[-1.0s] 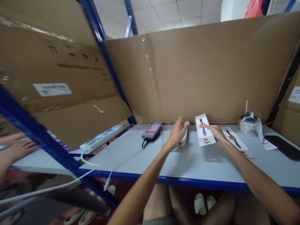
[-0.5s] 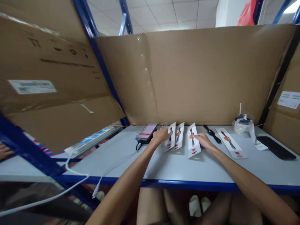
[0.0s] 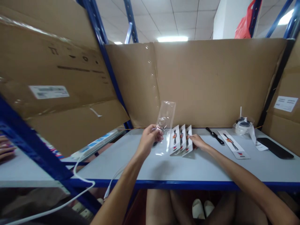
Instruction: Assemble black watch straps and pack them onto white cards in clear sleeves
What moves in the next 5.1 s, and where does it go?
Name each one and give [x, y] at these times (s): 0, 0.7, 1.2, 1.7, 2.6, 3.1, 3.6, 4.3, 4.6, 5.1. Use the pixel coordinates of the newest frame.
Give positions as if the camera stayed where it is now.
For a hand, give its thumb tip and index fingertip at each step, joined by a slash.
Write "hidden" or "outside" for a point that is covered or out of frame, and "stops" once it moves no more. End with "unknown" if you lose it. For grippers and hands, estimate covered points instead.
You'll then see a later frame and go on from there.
white product card with yellow reverse: [188, 139] [178, 139] stops
clear plastic sleeve: [164, 125] [194, 145] [205, 145] [202, 146] [213, 149] [213, 148] [200, 133] [192, 133] stops
black strap-shaped piece: [215, 136] [215, 136] [215, 136] [215, 136] [215, 136] [215, 136] [215, 136] [213, 135] [212, 134] [211, 127]
left hand: [162, 130]/[161, 129] [193, 137]/[198, 139] [204, 142]/[205, 135] [202, 142]/[203, 136] [195, 131]/[191, 129] [188, 132]/[186, 130] [198, 130]/[202, 132] [186, 129]/[195, 130] stops
right hand: [188, 137]/[188, 142] outside unknown

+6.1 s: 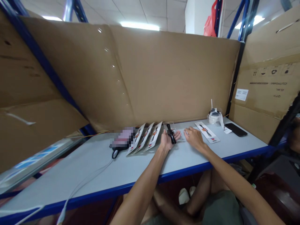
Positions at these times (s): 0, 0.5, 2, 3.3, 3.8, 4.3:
white product card: [207, 132] [205, 132] [190, 169] [179, 149] [181, 150] [177, 143]
clear plastic sleeve: [172, 133] [171, 131] [170, 131] [169, 127] stops
black strap-shaped piece: [171, 133] [170, 132] [169, 131] [165, 127] stops
right hand: [185, 133]/[185, 133] [208, 137]/[213, 132] [199, 187]/[197, 169] [185, 169]/[187, 151] [190, 169]/[190, 152] [183, 159]/[185, 143]

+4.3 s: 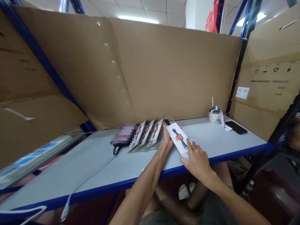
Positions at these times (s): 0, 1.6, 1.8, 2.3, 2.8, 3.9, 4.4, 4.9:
white product card: [180, 139] [176, 130] [179, 131] [181, 135] [181, 132] [174, 126] stops
left hand: [165, 125]/[178, 124] [172, 122]/[178, 126] [175, 122]/[181, 126] [180, 126]/[180, 129] [180, 129]/[178, 124] [183, 134]/[182, 133] [179, 138]/[180, 132] [178, 140]/[181, 134]
right hand: [184, 155]/[187, 140] [177, 126]/[177, 124] [183, 121]/[184, 128] [182, 129]/[183, 133] [183, 129]/[183, 133] [181, 125]/[183, 136] [180, 126]/[183, 137] [180, 129]/[185, 140]

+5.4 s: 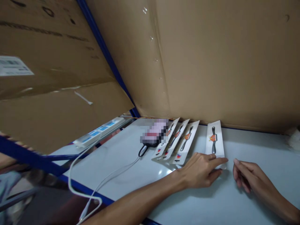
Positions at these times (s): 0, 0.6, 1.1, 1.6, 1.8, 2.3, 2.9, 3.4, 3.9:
left hand: [221, 173]/[227, 161] [220, 172]/[228, 163] [220, 173]/[228, 163] [221, 174]/[225, 157] [222, 175]/[225, 156] [225, 181]/[229, 163] [225, 181]/[230, 168] [225, 175]/[229, 162] [228, 179]/[231, 169]
right hand: [231, 159]/[235, 181] [231, 158]/[235, 181] [231, 158]/[235, 181] [231, 158]/[235, 180] [231, 157]/[234, 180] [232, 159]/[235, 184] [234, 158]/[234, 179] [234, 161]/[236, 181] [238, 159]/[236, 177]

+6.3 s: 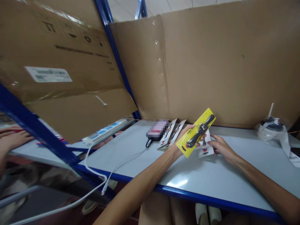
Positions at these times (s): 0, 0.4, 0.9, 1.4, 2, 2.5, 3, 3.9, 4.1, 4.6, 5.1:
white product card with yellow reverse: [196, 132] [195, 134] [210, 135] [217, 139] [214, 144] [207, 137] [209, 140] [210, 140] [210, 140] [212, 147] [218, 163]
white product card: [205, 142] [196, 141] [186, 139] stops
black strap-shaped piece: [201, 131] [200, 132] [213, 134] hidden hidden hidden hidden hidden hidden hidden [204, 130]
clear plastic sleeve: [200, 132] [198, 133] [212, 135] hidden hidden hidden hidden hidden hidden hidden [206, 130]
left hand: [194, 123]/[207, 133] [195, 124]/[206, 131] [216, 131]/[216, 130] [213, 131]/[219, 135] unknown
right hand: [207, 143]/[204, 136] [208, 140]/[206, 141] [221, 122]/[214, 133] [220, 128]/[215, 135] [219, 127]/[217, 140] [222, 133]/[217, 137] [214, 162]/[214, 152] [221, 160]/[214, 157] [221, 162]/[211, 159] [227, 176]/[214, 171] [240, 200]/[225, 193]

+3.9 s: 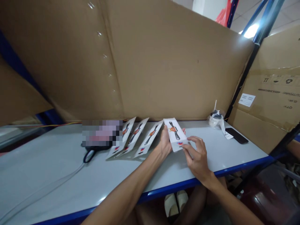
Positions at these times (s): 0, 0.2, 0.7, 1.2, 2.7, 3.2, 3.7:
white product card with yellow reverse: [175, 134] [176, 134] [178, 139] [184, 150] hidden [206, 142] [201, 132]
black strap-shaped piece: hidden hidden hidden [169, 126] [171, 133] [173, 133] [175, 133]
clear plastic sleeve: hidden hidden hidden [171, 125] [172, 131] [173, 130] [176, 130]
left hand: [168, 125]/[179, 124] [168, 126]/[181, 126] [171, 128]/[182, 128] [166, 127]/[177, 128] [164, 128]/[171, 128] [167, 127]/[175, 128] [171, 125]/[180, 125]
right hand: [186, 147]/[180, 146] [187, 149]/[178, 149] [191, 158]/[181, 158] [201, 171]/[191, 171] unknown

